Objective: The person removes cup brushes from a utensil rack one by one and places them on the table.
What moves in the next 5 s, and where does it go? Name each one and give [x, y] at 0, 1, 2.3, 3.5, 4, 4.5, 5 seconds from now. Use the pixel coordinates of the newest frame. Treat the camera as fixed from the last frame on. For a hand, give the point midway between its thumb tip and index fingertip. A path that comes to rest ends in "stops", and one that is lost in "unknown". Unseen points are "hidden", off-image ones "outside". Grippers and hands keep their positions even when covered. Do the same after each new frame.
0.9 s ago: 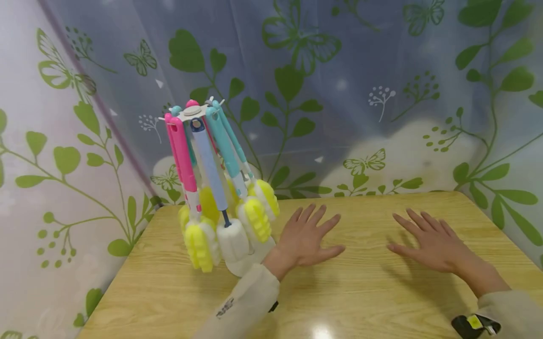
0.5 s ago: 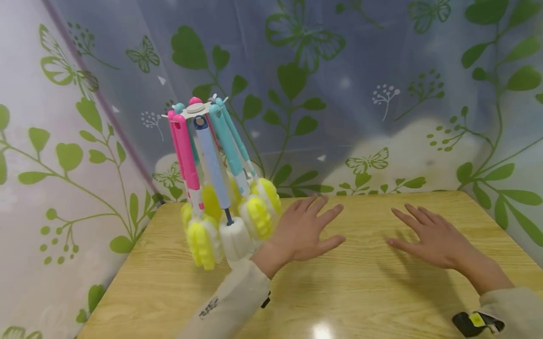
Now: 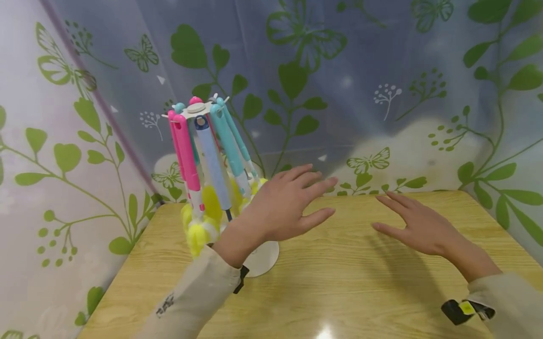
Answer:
teal-handled yellow sponge brush: [249, 162] [249, 162] [249, 162] [249, 162] [250, 160] [263, 157] [299, 174]
left hand: [330, 195] [223, 105] [220, 114] [215, 117] stops
right hand: [372, 208] [344, 197] [309, 166] [242, 153] [246, 150] [260, 146] [293, 158]

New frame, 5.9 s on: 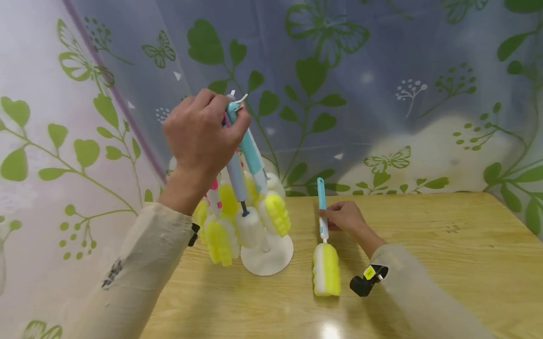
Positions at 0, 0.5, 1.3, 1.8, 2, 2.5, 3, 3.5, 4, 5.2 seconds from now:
teal-handled yellow sponge brush: [325, 237] [325, 249] stops
teal-handled yellow sponge brush: [259, 172] [259, 172] [259, 172] [259, 172] [259, 172] [259, 172] [255, 170] [255, 169] [254, 169] [329, 153]
right hand: [320, 210] [319, 222] [321, 226] [325, 215] [317, 200] [270, 166] [249, 161] [251, 163] [251, 162] [324, 140]

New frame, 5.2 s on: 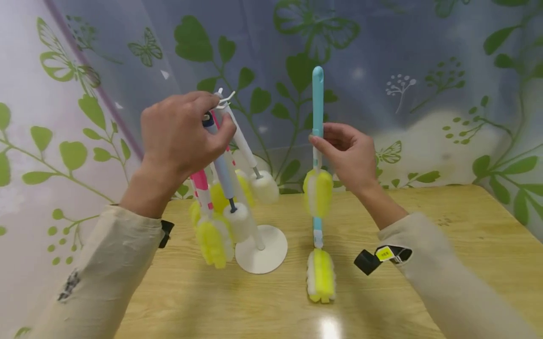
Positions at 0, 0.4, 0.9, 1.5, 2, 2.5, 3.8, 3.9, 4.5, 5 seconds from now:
teal-handled yellow sponge brush: [317, 151] [352, 172] [362, 206] [363, 222] [350, 243] [344, 246] stops
white-handled white sponge brush: [249, 156] [249, 156] [249, 156] [249, 156] [249, 156] [249, 156] [249, 156] [249, 156] [249, 156] [256, 168]
left hand: [224, 114] [227, 116] [221, 117] [218, 121] [212, 121] [214, 117] [224, 116] [222, 114] [216, 115] [217, 113]
right hand: [314, 137] [345, 156] [355, 183] [354, 195] [345, 214] [338, 218] [345, 205] [339, 198] [273, 161] [255, 169]

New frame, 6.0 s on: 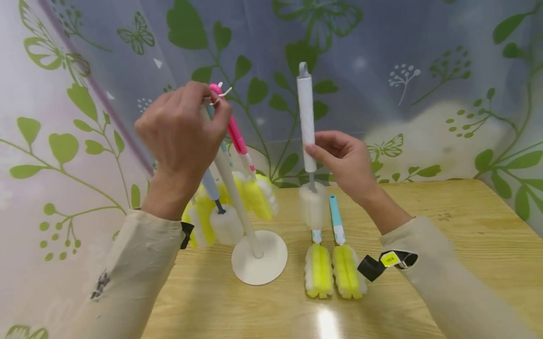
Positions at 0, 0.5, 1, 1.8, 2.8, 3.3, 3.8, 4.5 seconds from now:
white-handled white sponge brush: [310, 153] [367, 181] [372, 217] [370, 241] stops
right hand: [307, 147] [360, 168] [364, 195] [359, 218] [358, 219] [366, 211] [350, 199] [265, 160]

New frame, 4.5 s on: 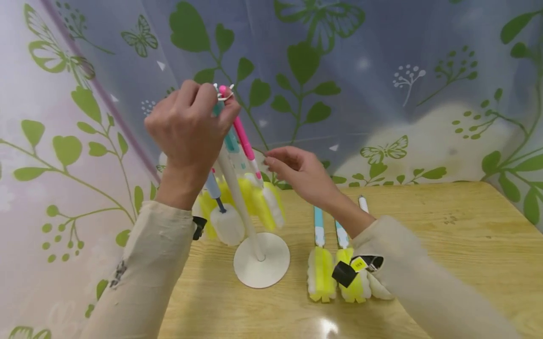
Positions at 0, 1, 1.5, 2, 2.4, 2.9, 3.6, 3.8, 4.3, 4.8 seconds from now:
pink-handled yellow sponge brush: [253, 162] [255, 163] [321, 155] [399, 171] [406, 222] [402, 241] [396, 246] stops
right hand: [268, 162] [252, 155] [316, 143] [389, 157] [394, 195] [389, 215] [381, 224] [385, 220] [393, 211] [393, 205]

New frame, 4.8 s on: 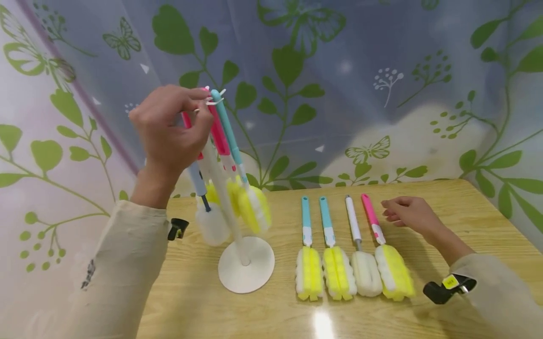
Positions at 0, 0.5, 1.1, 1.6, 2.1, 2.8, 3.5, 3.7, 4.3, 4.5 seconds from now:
teal-handled yellow sponge brush: [240, 165] [240, 165] [240, 165] [240, 165] [227, 166] [237, 162] [334, 151] [379, 158] [431, 192] [431, 215]
left hand: [199, 114] [196, 112] [207, 107] stops
right hand: [378, 203] [371, 198] [316, 184] [267, 161] [235, 158] [242, 150] [328, 142] [368, 147] [421, 172] [417, 187]

